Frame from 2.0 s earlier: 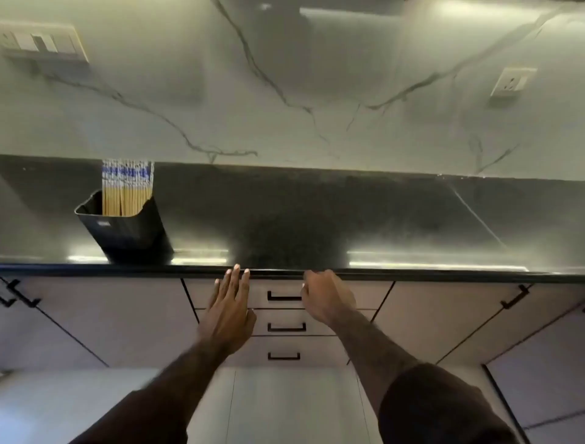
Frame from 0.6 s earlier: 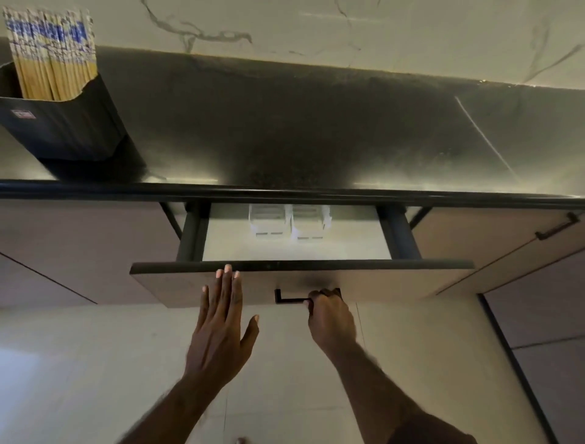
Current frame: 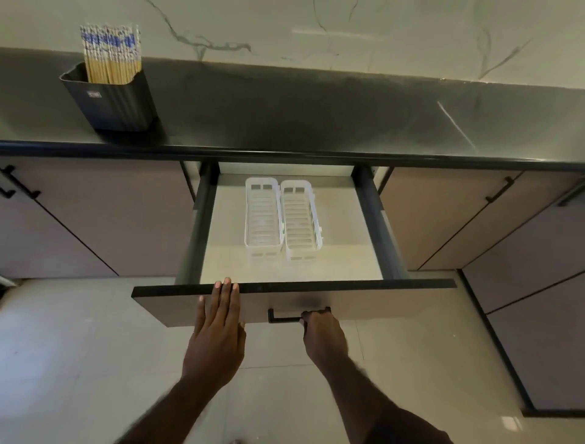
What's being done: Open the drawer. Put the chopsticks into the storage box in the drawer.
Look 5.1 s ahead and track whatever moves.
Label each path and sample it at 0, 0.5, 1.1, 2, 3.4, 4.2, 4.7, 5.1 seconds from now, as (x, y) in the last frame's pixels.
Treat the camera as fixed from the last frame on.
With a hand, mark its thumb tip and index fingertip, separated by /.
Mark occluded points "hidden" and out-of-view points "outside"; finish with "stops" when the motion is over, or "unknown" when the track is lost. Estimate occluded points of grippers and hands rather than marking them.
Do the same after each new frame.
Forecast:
top kitchen drawer with black handle: (291, 245) (330, 244) stops
bunch of blue-patterned wooden chopsticks: hidden hidden hidden hidden outside (254, 204) (252, 234) (250, 238)
left hand: (243, 318)/(233, 292) (245, 333)/(229, 288) (74, 127)/(37, 66) (48, 28)/(34, 2) outside (260, 187)/(261, 188) (260, 225)/(264, 208) (258, 233)/(263, 223)
right hand: (302, 321)/(301, 320) (273, 294)/(277, 285) (118, 124)/(129, 124) (65, 34)/(74, 32) (9, 15)/(18, 11) (255, 233)/(247, 228) (250, 245)/(251, 251) (255, 248)/(260, 248)

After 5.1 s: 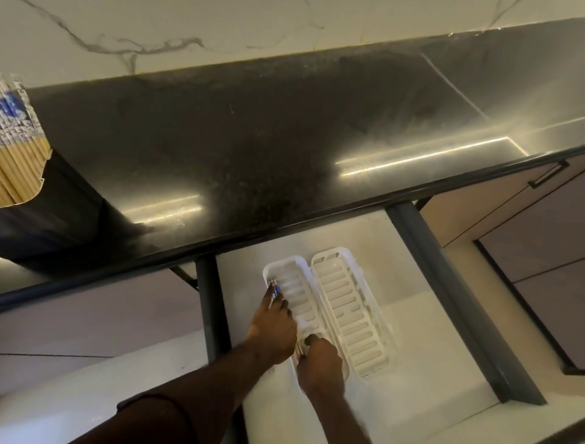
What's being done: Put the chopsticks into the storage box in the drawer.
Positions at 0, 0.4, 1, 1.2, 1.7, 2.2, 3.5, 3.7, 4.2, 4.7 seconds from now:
bunch of blue-patterned wooden chopsticks: hidden hidden hidden hidden outside outside outside (165, 296) (318, 318) (298, 322)
left hand: (300, 330)/(298, 306) (293, 301)/(291, 276) outside outside outside outside unknown
right hand: (302, 353)/(305, 343) (300, 314)/(302, 302) outside outside outside outside (7, 233)/(25, 223) (227, 321)/(222, 319) (324, 342)/(317, 348) (302, 330)/(301, 339)

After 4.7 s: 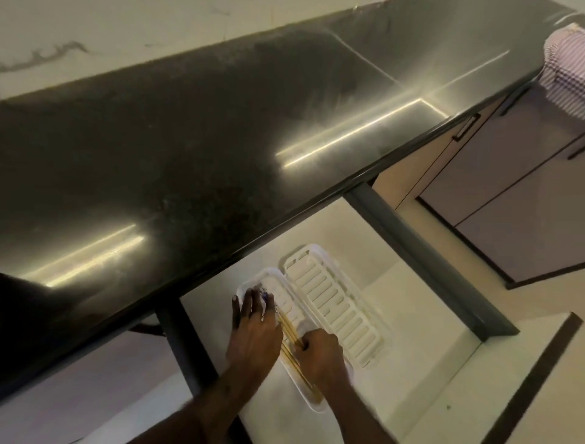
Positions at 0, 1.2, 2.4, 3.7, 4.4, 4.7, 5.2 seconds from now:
bunch of blue-patterned wooden chopsticks: (289, 335) (293, 362) hidden hidden hidden hidden hidden
bunch of blue-patterned wooden chopsticks: hidden hidden outside hidden hidden outside (321, 363)
left hand: (282, 328)/(269, 297) (288, 329)/(287, 301) outside unknown
right hand: (296, 343)/(297, 351) (301, 336)/(298, 319) outside outside outside outside (350, 407)/(348, 428)

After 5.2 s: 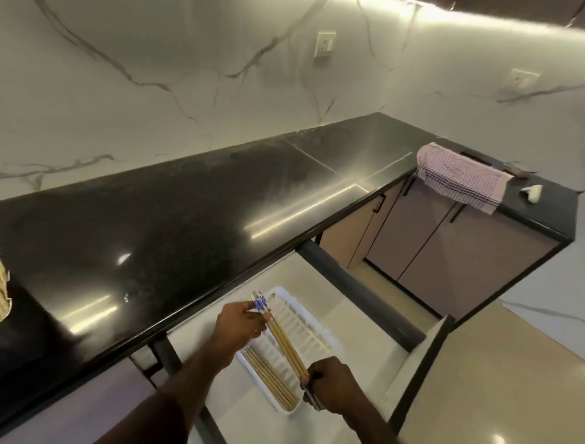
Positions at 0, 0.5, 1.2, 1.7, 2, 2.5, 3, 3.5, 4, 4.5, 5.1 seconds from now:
bunch of blue-patterned wooden chopsticks: (285, 346) (271, 347) (268, 357) (270, 363) (270, 363) hidden hidden hidden hidden hidden hidden
left hand: (271, 315)/(269, 315) (265, 335)/(260, 327) (258, 355)/(260, 333) (261, 361)/(262, 338) (274, 348)/(271, 329) (221, 322)/(219, 291) outside outside outside outside outside
right hand: (306, 378)/(306, 392) (285, 369)/(290, 374) (276, 378)/(282, 359) (271, 377)/(280, 352) (276, 347)/(287, 327) (231, 327)/(248, 290) outside outside outside outside outside

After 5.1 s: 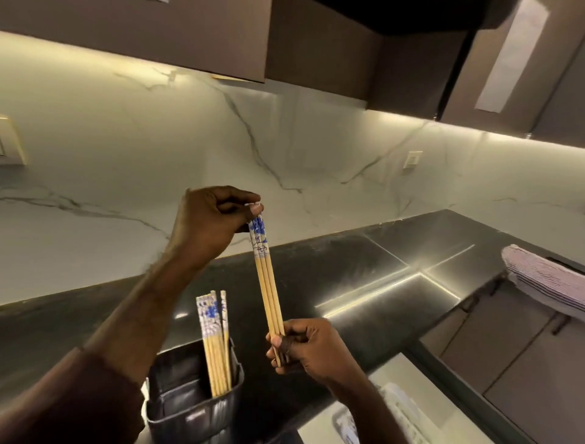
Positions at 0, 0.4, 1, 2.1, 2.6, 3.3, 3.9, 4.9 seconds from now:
bunch of blue-patterned wooden chopsticks: (268, 286) (485, 417) outside outside outside outside stops
left hand: (258, 209)/(259, 199) (446, 322)/(441, 303) (502, 408)/(485, 394) (429, 435)/(402, 406) outside/(404, 430) (430, 430)/(419, 427) (466, 397)/(441, 362) (194, 313)/(188, 286)
right hand: (271, 338)/(264, 336) outside outside outside outside outside/(440, 443) (484, 395)/(476, 389) (202, 335)/(202, 317)

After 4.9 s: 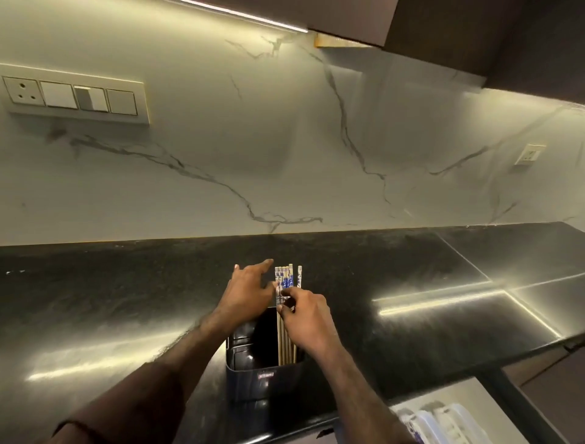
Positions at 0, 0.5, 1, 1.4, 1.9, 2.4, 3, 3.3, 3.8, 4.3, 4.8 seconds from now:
bunch of blue-patterned wooden chopsticks: hidden (282, 317) (276, 311) (282, 264) (400, 311) outside outside outside outside outside outside
left hand: (273, 281)/(270, 254) (282, 277)/(282, 264) (279, 268)/(279, 256) (291, 212)/(290, 190) (418, 248)/(420, 223) outside outside/(567, 435) (512, 435)/(509, 438) outside/(461, 414) outside outside
right hand: (279, 303)/(280, 287) (282, 302)/(282, 286) (279, 297)/(281, 280) (275, 288)/(270, 286) (378, 334)/(373, 329) outside outside outside outside outside outside

